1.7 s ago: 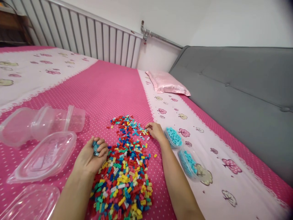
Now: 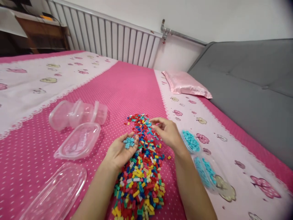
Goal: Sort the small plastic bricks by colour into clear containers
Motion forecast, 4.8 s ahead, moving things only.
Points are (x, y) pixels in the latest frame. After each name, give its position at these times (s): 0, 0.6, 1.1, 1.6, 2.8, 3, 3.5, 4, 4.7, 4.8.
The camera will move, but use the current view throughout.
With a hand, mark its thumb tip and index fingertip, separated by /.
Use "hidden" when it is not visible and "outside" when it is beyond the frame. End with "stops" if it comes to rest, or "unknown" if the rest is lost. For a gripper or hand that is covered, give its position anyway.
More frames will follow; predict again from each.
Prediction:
handful of light blue bricks: (129, 142) (121, 141) (121, 140) (128, 141) (121, 142) (120, 142) stops
left hand: (129, 136)/(131, 133) (126, 133)/(122, 135) (125, 134)/(122, 134) (128, 135)/(132, 129) unknown
right hand: (153, 127)/(149, 122) (162, 132)/(156, 129) (161, 134)/(158, 132) (153, 129)/(151, 127) (160, 126)/(157, 127) (159, 123)/(156, 123) (156, 127)/(151, 124) (157, 132)/(152, 126) (153, 131)/(151, 126) (151, 131)/(151, 126)

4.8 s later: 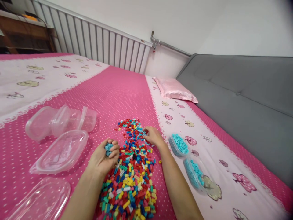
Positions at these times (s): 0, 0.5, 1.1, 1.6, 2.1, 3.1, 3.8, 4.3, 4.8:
handful of light blue bricks: (108, 149) (108, 149) (108, 149) (109, 149) (113, 148) (114, 150) (111, 149) (116, 149) (119, 149)
left hand: (113, 141)/(109, 142) (113, 141)/(108, 142) (113, 141)/(109, 142) (112, 141)/(109, 142) (114, 140)/(115, 138) (117, 143)/(115, 142) (114, 141)/(112, 142) (116, 141)/(119, 137) (119, 142)/(119, 139)
right hand: (143, 137)/(143, 131) (144, 135)/(143, 132) (146, 134)/(145, 131) (144, 135)/(143, 131) (147, 133)/(144, 129) (148, 131)/(145, 130) (147, 142)/(144, 139) (143, 137)/(142, 136) (139, 135)/(135, 130)

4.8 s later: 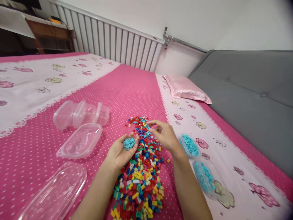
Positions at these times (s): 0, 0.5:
left hand: (129, 136)/(130, 134) (126, 135)/(124, 136)
right hand: (149, 131)/(145, 126) (156, 139)/(154, 137)

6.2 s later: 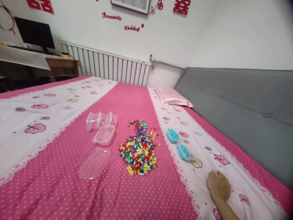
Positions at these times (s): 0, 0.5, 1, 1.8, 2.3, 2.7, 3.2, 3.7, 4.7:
small handful of light blue bricks: hidden hidden hidden hidden hidden hidden (149, 130) (147, 128) (130, 135)
right hand: (214, 170)/(220, 172) (213, 170)/(220, 172) (214, 160)/(220, 156) (154, 136)/(150, 135) (153, 136)/(149, 135) (150, 136)/(147, 135) (150, 130)/(148, 129) (146, 129)/(145, 127) (145, 131)/(144, 129)

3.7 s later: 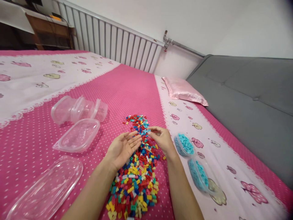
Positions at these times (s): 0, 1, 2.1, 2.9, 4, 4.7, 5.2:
small handful of light blue bricks: (148, 131) (121, 140) (121, 140) (122, 140) (118, 144) (128, 142) (121, 142)
left hand: (130, 134)/(137, 132) (119, 133)/(120, 131) (120, 133)/(120, 132) (120, 133)/(121, 132) (120, 135)/(119, 134) (126, 134)/(131, 130) (123, 134)/(123, 134)
right hand: (148, 133)/(145, 129) (144, 132)/(144, 129) (144, 133)/(143, 131) (146, 132)/(145, 129) (143, 134)/(142, 132) (138, 132)/(136, 126) (152, 136)/(148, 133)

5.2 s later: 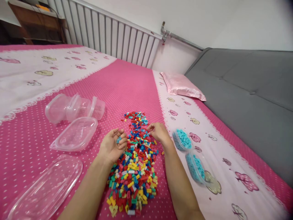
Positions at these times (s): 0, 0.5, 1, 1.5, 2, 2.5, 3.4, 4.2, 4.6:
left hand: (121, 132)/(121, 133) (120, 132)/(120, 133) (120, 133)/(120, 134) (122, 133)/(126, 130) (122, 133)/(123, 131) (121, 133)/(120, 133) (121, 133)/(120, 133) (123, 133)/(128, 129) (116, 129)/(114, 136)
right hand: (150, 133)/(147, 131) (150, 132)/(145, 131) (144, 134)/(142, 132) (145, 131)/(145, 132) (148, 122)/(145, 117) (145, 126)/(142, 122) (145, 125)/(144, 122) (132, 132)/(129, 125) (144, 120)/(143, 115)

